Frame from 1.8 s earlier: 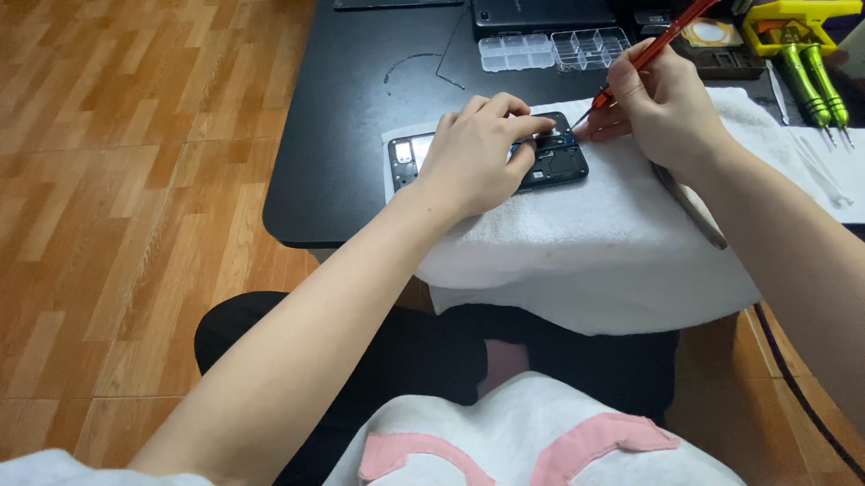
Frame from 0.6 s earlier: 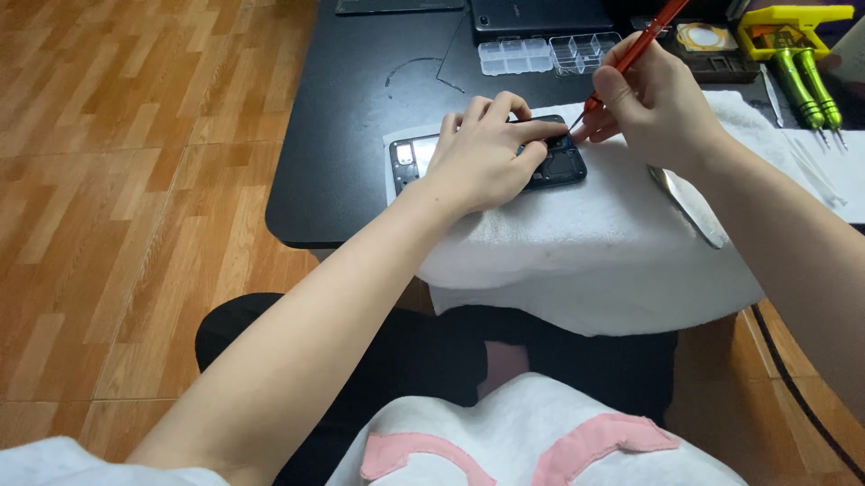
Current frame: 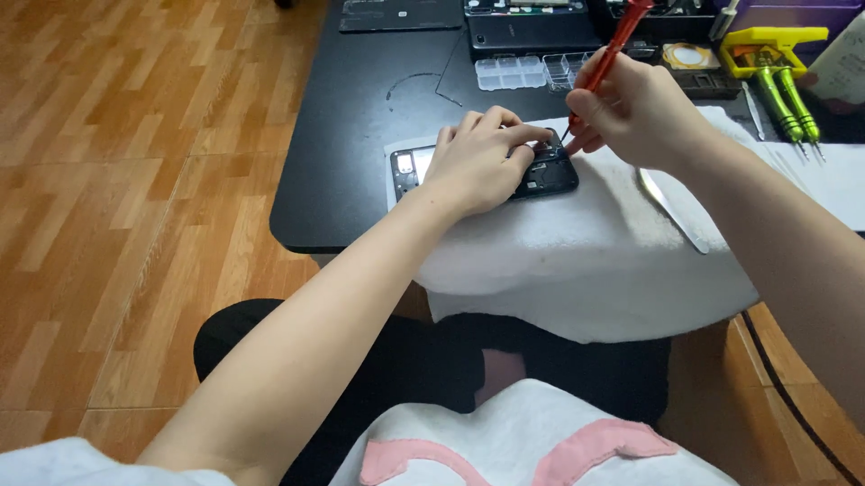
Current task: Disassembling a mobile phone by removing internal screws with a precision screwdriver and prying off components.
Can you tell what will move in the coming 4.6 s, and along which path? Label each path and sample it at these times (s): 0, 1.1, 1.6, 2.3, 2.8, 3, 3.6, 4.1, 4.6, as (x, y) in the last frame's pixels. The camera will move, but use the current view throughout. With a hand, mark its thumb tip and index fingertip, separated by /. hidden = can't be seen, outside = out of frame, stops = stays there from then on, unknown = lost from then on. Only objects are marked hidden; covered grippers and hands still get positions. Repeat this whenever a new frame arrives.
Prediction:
red precision screwdriver: (605, 63) (588, 63) (586, 59) (586, 60) (582, 59) (586, 67) (565, 65) (586, 62) (574, 63)
left hand: (527, 141)/(553, 140) (575, 118)/(577, 125) (607, 84)/(579, 77) (590, 90)/(597, 97) (592, 80)/(591, 84) (566, 99)/(591, 96) (581, 94)/(572, 96) (527, 137)/(522, 157) (510, 146)/(520, 162)
right hand: (572, 99)/(579, 96) (601, 42)/(581, 24) (560, 51)/(589, 45) (576, 38)/(588, 12) (594, 39)/(564, 20) (583, 52)/(567, 27) (560, 48)/(555, 35) (569, 67)/(579, 52) (547, 59)/(571, 47)

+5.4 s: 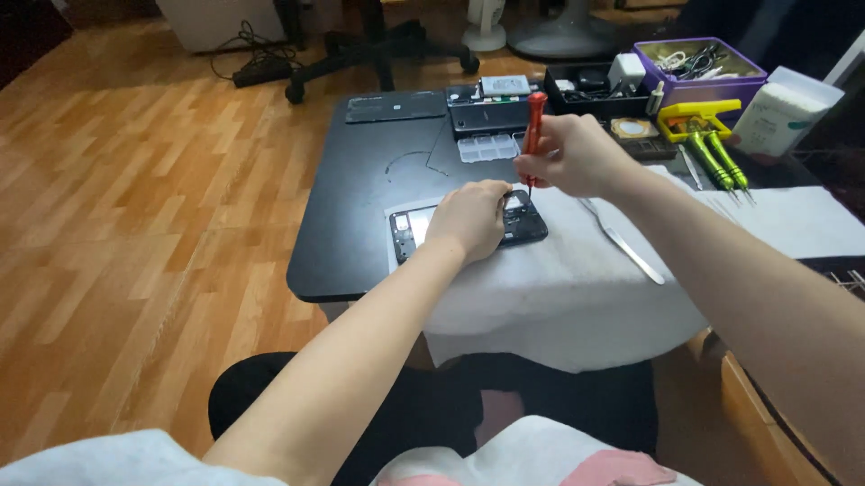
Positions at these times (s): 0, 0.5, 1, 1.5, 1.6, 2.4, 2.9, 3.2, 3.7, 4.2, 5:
red precision screwdriver: (532, 140) (550, 141) (623, 102) (571, 102) (569, 104) (554, 109) (555, 107) (573, 108) (576, 111) (587, 102) (575, 105)
left hand: (498, 200)/(509, 189) (505, 201)/(516, 189) (521, 206)/(531, 210) (509, 171)/(515, 159) (512, 167)/(518, 150) (512, 169)/(516, 172) (509, 168)/(516, 167) (529, 166)/(517, 139) (525, 157)/(525, 143) (515, 145)/(519, 140) (504, 134)/(507, 126)
right hand: (522, 164)/(522, 155) (519, 149)/(540, 158) (595, 109)/(598, 107) (547, 115)/(555, 115) (547, 114)/(555, 114) (535, 119)/(543, 120) (538, 113)/(546, 114) (548, 106)/(548, 127) (552, 111)/(550, 122) (557, 103)/(561, 107) (538, 105)/(545, 107)

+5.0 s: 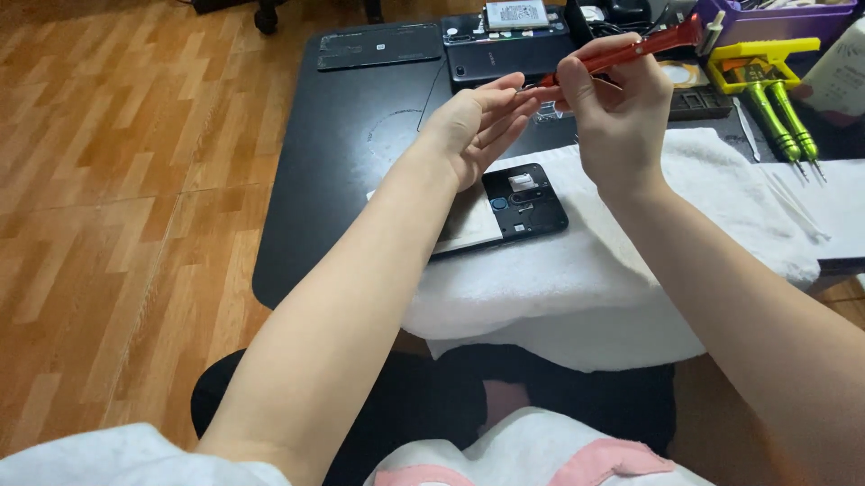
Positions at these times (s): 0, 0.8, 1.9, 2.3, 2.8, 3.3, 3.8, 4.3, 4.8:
red precision screwdriver: (614, 58) (618, 49) (610, 50) (620, 42) (605, 93) (601, 109) (598, 107) (584, 111) (576, 113)
left hand: (513, 93)/(518, 79) (509, 95)/(520, 70) (510, 106)/(525, 84) (473, 87)/(496, 89) (521, 173)/(520, 158) (521, 171)/(519, 153) (522, 171)/(519, 154) (524, 173)/(519, 154) (582, 126)/(574, 103)
right hand: (562, 58)/(572, 59) (572, 50)/(580, 52) (560, 59)/(571, 58) (571, 49)/(581, 49) (579, 106)/(584, 116) (572, 133)/(580, 137) (566, 137)/(574, 137) (559, 146)/(565, 142) (544, 143)/(564, 142)

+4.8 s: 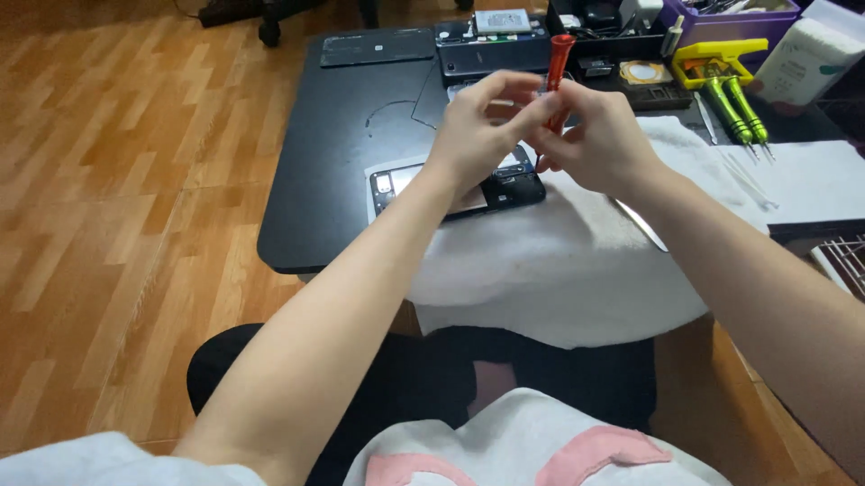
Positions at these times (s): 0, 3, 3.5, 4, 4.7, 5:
left hand: (554, 102)/(550, 88) (541, 128)/(564, 118) (531, 120)/(555, 130) (573, 140)/(551, 120) (576, 142)/(545, 117) (562, 137)/(554, 130)

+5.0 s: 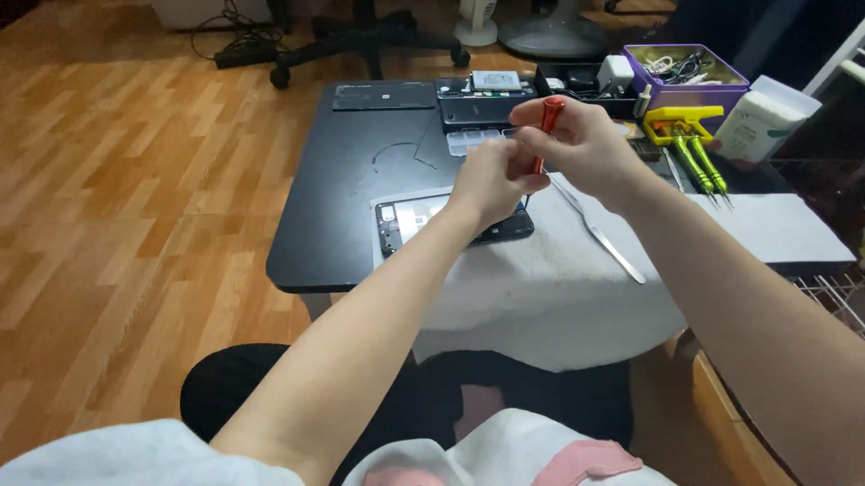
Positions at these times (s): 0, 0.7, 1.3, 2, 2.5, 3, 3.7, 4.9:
red precision screwdriver: (542, 146) (534, 143) (544, 148) (546, 149) (538, 147) (575, 154) (563, 107) (568, 106)
left hand: (548, 179)/(541, 172) (551, 173)/(525, 165) (539, 179)/(547, 170) (462, 193)/(475, 188) (463, 192)/(476, 186) (501, 216)/(519, 203) (504, 192)/(514, 183) (451, 156)/(471, 159)
right hand: (519, 143)/(512, 125) (517, 139)/(533, 139) (543, 153)/(529, 141) (522, 152)/(539, 140) (509, 146)/(540, 148) (552, 147)/(556, 172) (543, 106)/(551, 113) (546, 108)/(554, 110)

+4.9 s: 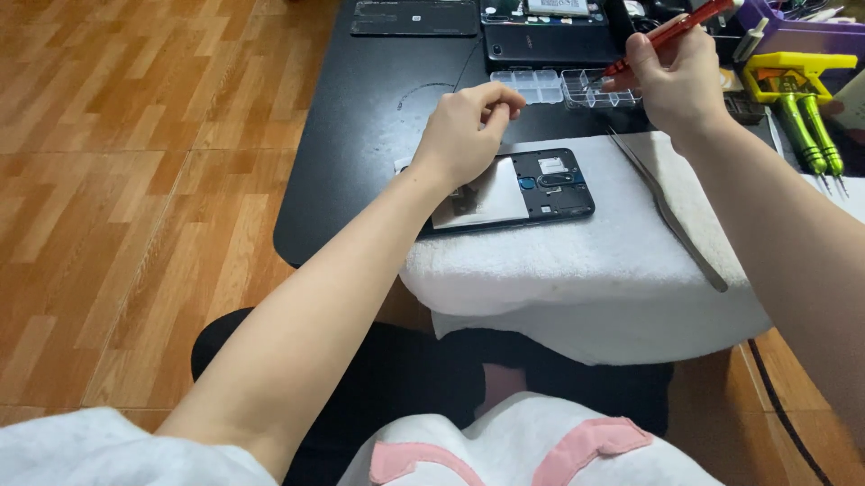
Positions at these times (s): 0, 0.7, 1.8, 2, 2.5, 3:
red precision screwdriver: (660, 42) (647, 45) (628, 63) (626, 61) (590, 64) (556, 62)
left hand: (499, 105)/(524, 109) (503, 113)/(524, 118) (538, 134)/(543, 138) (535, 137)/(541, 148) (532, 148)/(529, 139) (331, 110)/(380, 140)
right hand: (629, 42)/(638, 46) (619, 49)/(630, 52) (607, 55)/(602, 80) (603, 54)/(598, 76) (572, 58)/(583, 66) (537, 55)/(544, 64)

